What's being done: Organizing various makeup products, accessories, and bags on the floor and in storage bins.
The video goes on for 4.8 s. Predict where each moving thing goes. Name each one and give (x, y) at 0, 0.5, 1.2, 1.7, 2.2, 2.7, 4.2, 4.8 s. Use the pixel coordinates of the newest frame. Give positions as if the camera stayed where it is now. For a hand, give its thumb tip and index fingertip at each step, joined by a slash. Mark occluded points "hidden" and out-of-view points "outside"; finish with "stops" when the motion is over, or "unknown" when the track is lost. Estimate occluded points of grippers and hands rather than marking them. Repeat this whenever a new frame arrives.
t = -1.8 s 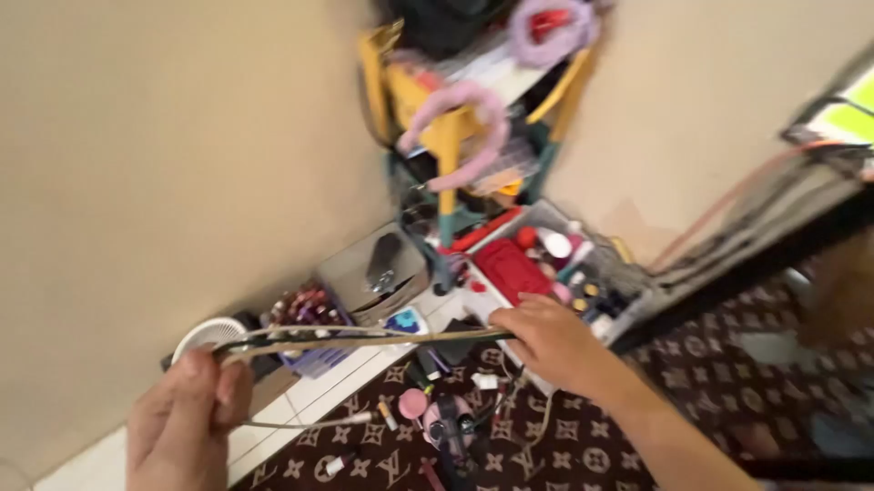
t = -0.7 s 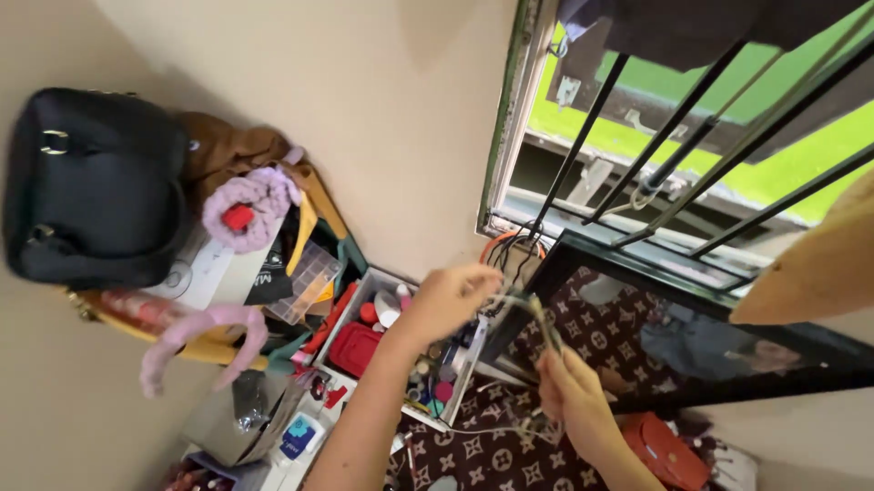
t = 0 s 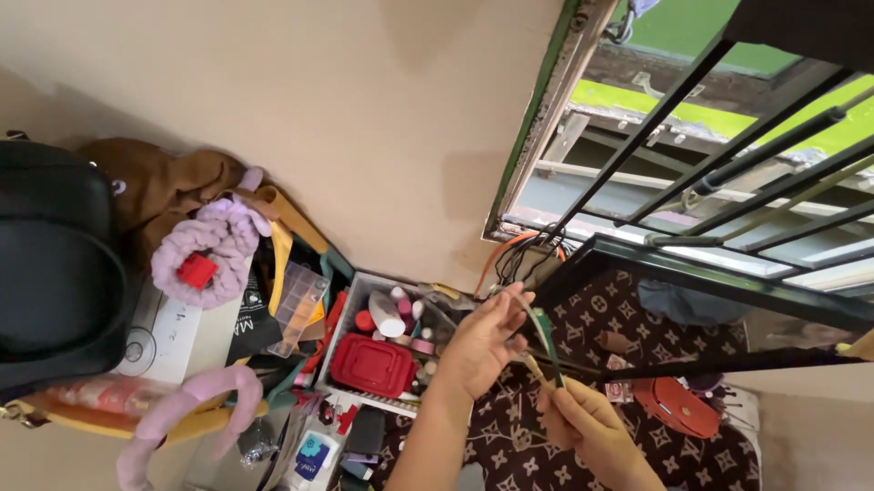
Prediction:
white charging cable: (535, 327) (493, 380) (562, 291) (546, 269) (554, 240) (540, 247) (486, 282) (548, 277)
dark green cable: (549, 348) (547, 343) (593, 332) (566, 313) (566, 294) (557, 279) (588, 317) (585, 331)
left hand: (502, 297)/(517, 289) (476, 292)/(505, 299) (569, 309)/(575, 320) (559, 282)/(556, 294) (519, 241)/(522, 234) (538, 253)/(548, 247) (316, 422)/(322, 408) (470, 440)/(467, 423)
right hand: (563, 389)/(547, 404) (561, 365)/(544, 383) (575, 355)/(579, 363) (569, 322)/(570, 314) (563, 291)/(568, 287) (548, 263)/(553, 249) (598, 324)/(574, 328) (588, 339)/(579, 343)

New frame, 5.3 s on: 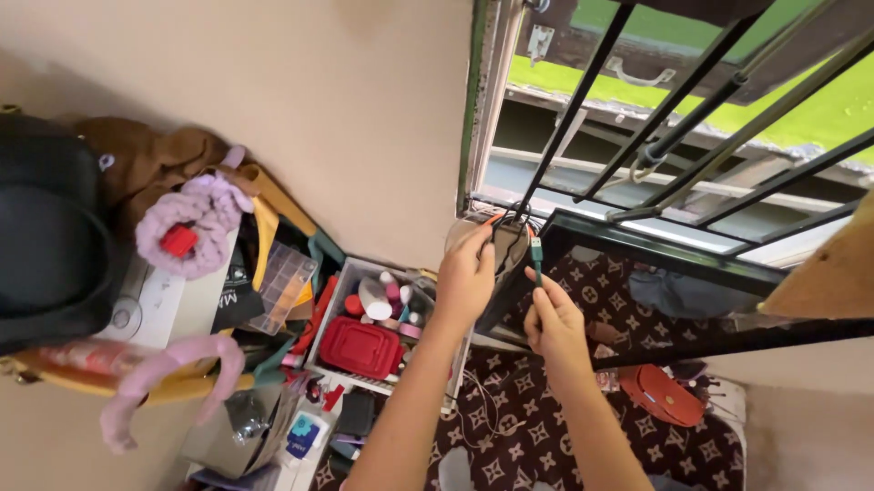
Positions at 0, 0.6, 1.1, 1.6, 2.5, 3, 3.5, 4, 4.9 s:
dark green cable: (537, 265) (529, 258) (530, 226) (541, 252) (505, 216) hidden hidden hidden hidden
beige cable: (481, 409) (481, 409) (481, 409) (481, 409) (481, 409) (477, 413) (476, 403) (441, 398) (618, 311)
left hand: (486, 243)/(486, 227) (500, 232)/(506, 220) (524, 217)/(524, 233) (432, 251)/(446, 244) (395, 414)/(405, 401) outside (384, 485)/(390, 469) (433, 437)/(441, 417) (503, 317)/(507, 331)
right hand: (540, 291)/(527, 273) (522, 240)/(526, 243) (519, 229)/(520, 226) (534, 298)/(549, 273) (529, 351)/(543, 326) (503, 431)/(504, 422) (477, 402)/(481, 399) (473, 400)/(472, 396) (652, 340)/(640, 308)

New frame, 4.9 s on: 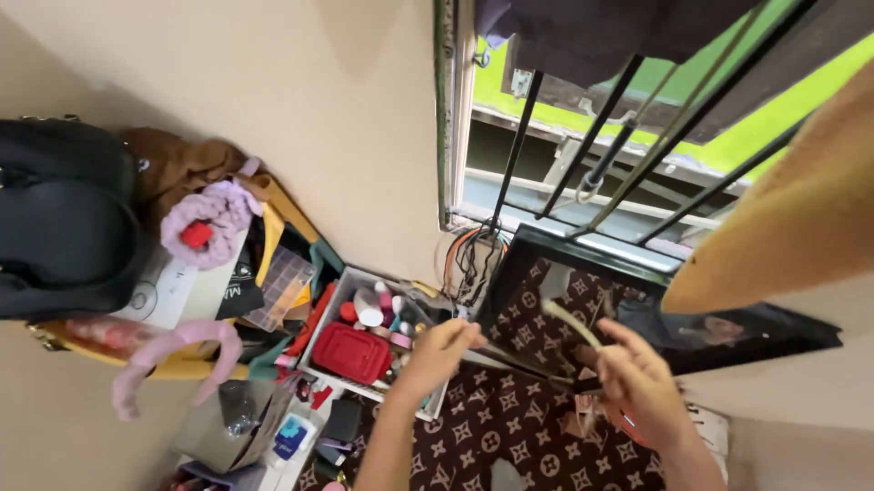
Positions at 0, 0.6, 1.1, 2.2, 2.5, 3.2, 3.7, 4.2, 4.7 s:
beige cable: (574, 323) (501, 272) (483, 264) (488, 253) (485, 252) (471, 241) (456, 266) (491, 277) (491, 277)
left hand: (473, 325)/(479, 340) (466, 245)/(469, 225) (472, 245)/(480, 241) (471, 240)/(492, 223) (470, 222)/(483, 226) (359, 324)/(363, 318) (381, 350)/(385, 343) (414, 365)/(422, 364) (467, 400)/(469, 396)
right hand: (610, 355)/(603, 326) (507, 327)/(504, 308) (474, 323)/(480, 304) (504, 266)/(499, 240) (501, 270)/(500, 243) (511, 288)/(512, 270) (490, 294)/(500, 258) (493, 340)/(502, 297) (577, 431)/(595, 392)

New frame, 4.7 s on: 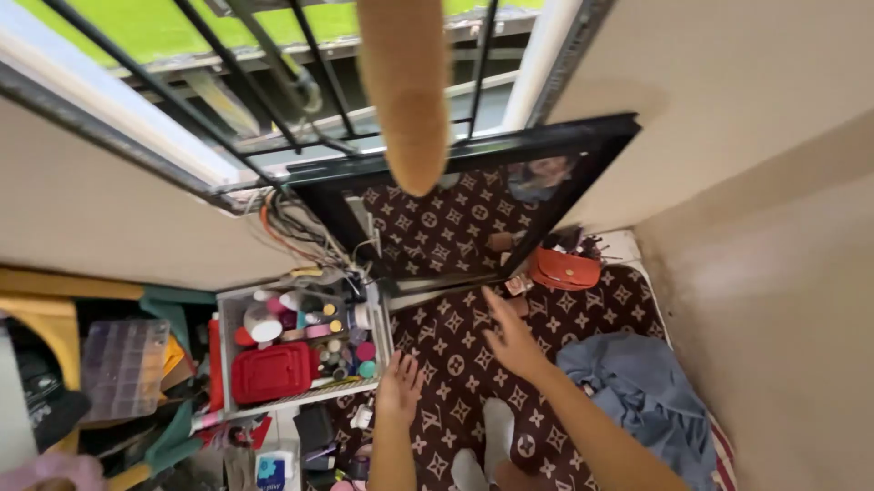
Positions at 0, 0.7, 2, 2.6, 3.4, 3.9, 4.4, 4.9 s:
orange basket of brushes: (564, 267) (564, 267) (572, 275) (628, 352) (523, 460) outside outside outside
small red and white packet: (518, 285) (518, 285) (526, 282) (527, 343) outside outside outside outside
small dusty pink cup: (518, 307) (518, 307) hidden (535, 372) outside outside outside outside
left hand: (391, 355)/(396, 349) (490, 373)/(483, 371) (533, 297)/(511, 277) (536, 359)/(516, 363) outside outside outside outside
right hand: (485, 331)/(483, 287) (653, 360)/(647, 357) (588, 290)/(591, 284) (658, 368)/(650, 359) (552, 420)/(542, 394) outside outside outside

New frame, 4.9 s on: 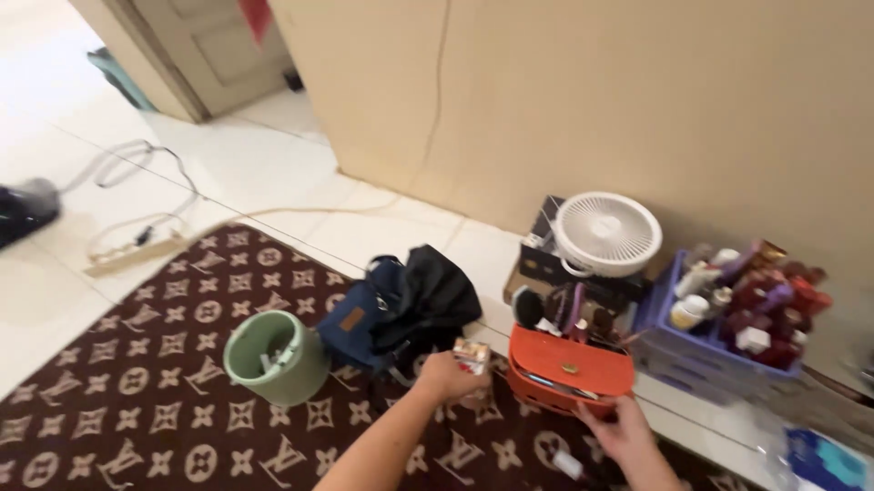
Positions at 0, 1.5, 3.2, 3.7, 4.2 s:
small red and white packet: (471, 356) (276, 372) hidden hidden hidden
small dusty pink cup: (475, 396) hidden (816, 472) stops
blue and white cotton pack: (823, 458) (823, 458) (823, 458) (823, 458) outside
left hand: (486, 385)/(455, 376) (516, 420)/(502, 385) unknown
right hand: (603, 397)/(605, 384) (669, 394)/(683, 408) outside outside/(815, 490) outside

